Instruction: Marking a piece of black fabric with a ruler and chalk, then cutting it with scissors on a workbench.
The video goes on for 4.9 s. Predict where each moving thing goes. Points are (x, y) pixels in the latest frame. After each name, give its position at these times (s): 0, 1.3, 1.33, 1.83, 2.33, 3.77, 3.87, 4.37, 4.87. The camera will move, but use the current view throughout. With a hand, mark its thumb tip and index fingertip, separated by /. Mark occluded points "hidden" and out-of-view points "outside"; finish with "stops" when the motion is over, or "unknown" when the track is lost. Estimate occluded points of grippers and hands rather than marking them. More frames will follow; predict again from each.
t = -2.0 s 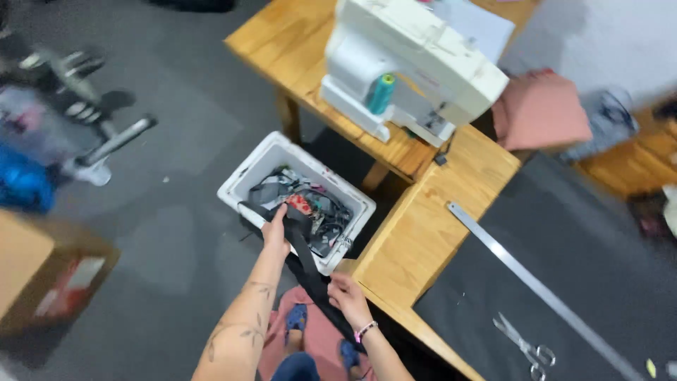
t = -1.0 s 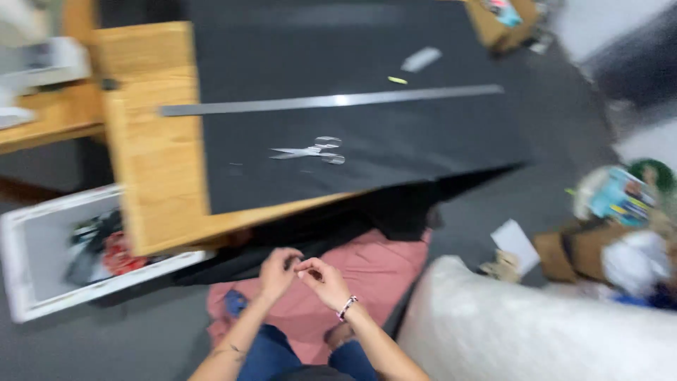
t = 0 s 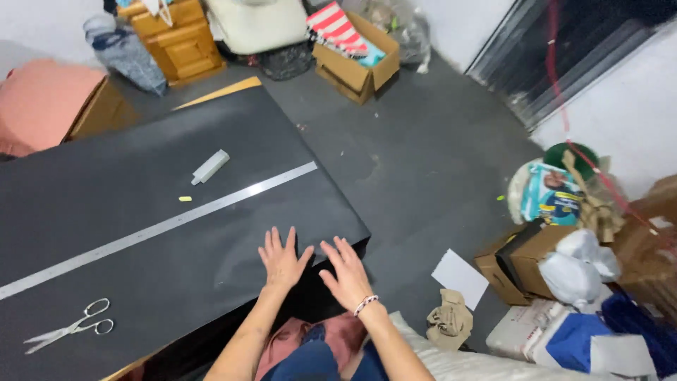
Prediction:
long metal ruler: (153, 231) (153, 231) (153, 231) (153, 231) (153, 231) (88, 273) (68, 281) outside outside
small translucent plastic bottle: (210, 166) (210, 166) (210, 166) (196, 168) (224, 201) (166, 178) (146, 179) outside outside
left hand: (311, 248)/(292, 230) (242, 150)/(234, 169) (236, 147)/(229, 167) (202, 154)/(201, 168) (226, 185)/(231, 194) (139, 176)/(158, 186) (117, 177)/(142, 186) outside outside
right hand: (323, 271)/(323, 242) (294, 87)/(292, 94) (288, 80)/(286, 88) (205, 51)/(206, 58) (158, 153)/(157, 158) outside outside outside outside

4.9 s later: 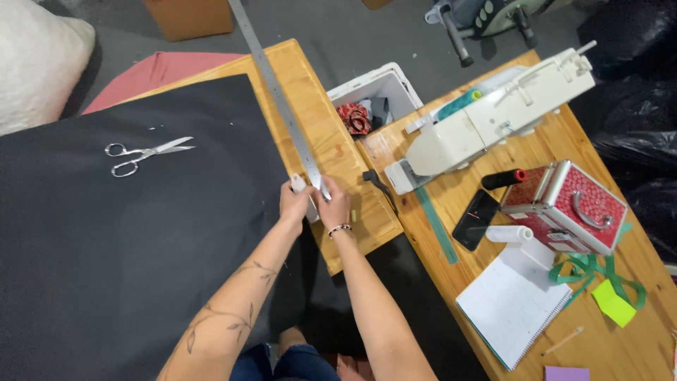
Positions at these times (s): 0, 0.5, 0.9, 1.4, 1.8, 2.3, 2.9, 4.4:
large black fabric sheet: (137, 233) (137, 233) (137, 233) (137, 233) (137, 233) (137, 233) (137, 233) (103, 250)
long metal ruler: (314, 178) (318, 175) (302, 162) stops
metal scissors: (147, 153) (147, 153) (147, 153) (147, 153) (149, 156) (253, 138) (335, 164) hidden
small translucent plastic bottle: (304, 197) (318, 186) stops
left hand: (313, 188)/(294, 183) (302, 219)/(284, 200) (263, 270)/(307, 279) (192, 269)/(257, 268) (163, 272)/(144, 250) (174, 289)/(131, 257) (88, 332)/(72, 321) outside
right hand: (311, 188)/(319, 176) (323, 197)/(322, 185) (236, 179)/(231, 172) (181, 173)/(175, 169) (168, 170)/(161, 148) (261, 157)/(265, 153) (341, 180)/(341, 182) outside

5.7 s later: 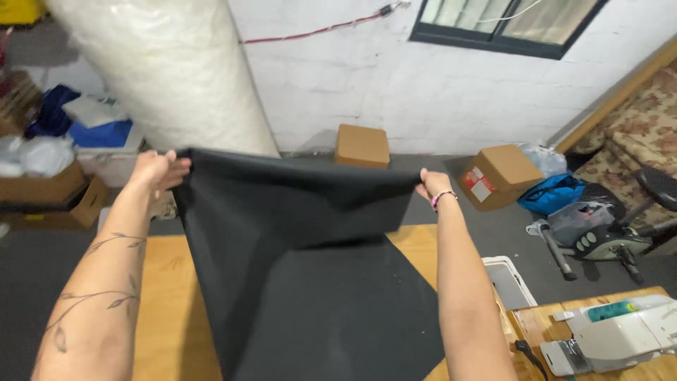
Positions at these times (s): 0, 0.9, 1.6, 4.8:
large black fabric sheet: (312, 265) (275, 278) (293, 358) outside
left hand: (169, 148)/(162, 155) outside outside unknown
right hand: (423, 168)/(427, 174) (440, 333)/(436, 327) outside outside

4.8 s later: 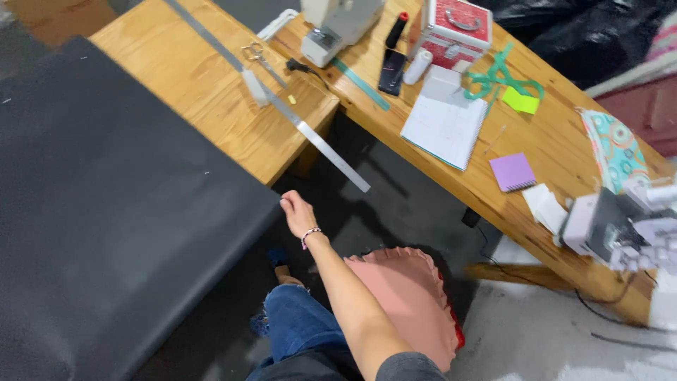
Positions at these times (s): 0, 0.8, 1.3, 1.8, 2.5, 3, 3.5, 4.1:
large black fabric sheet: (106, 222) (77, 243) (88, 244) (103, 231) (88, 219) (72, 215) (70, 209) (41, 207)
right hand: (283, 200)/(282, 199) (287, 198)/(289, 197) (269, 196)/(281, 201) (258, 180)/(279, 189) (203, 136)/(214, 133) (202, 134)/(208, 130) (207, 131)/(212, 131) (185, 213)/(198, 215)

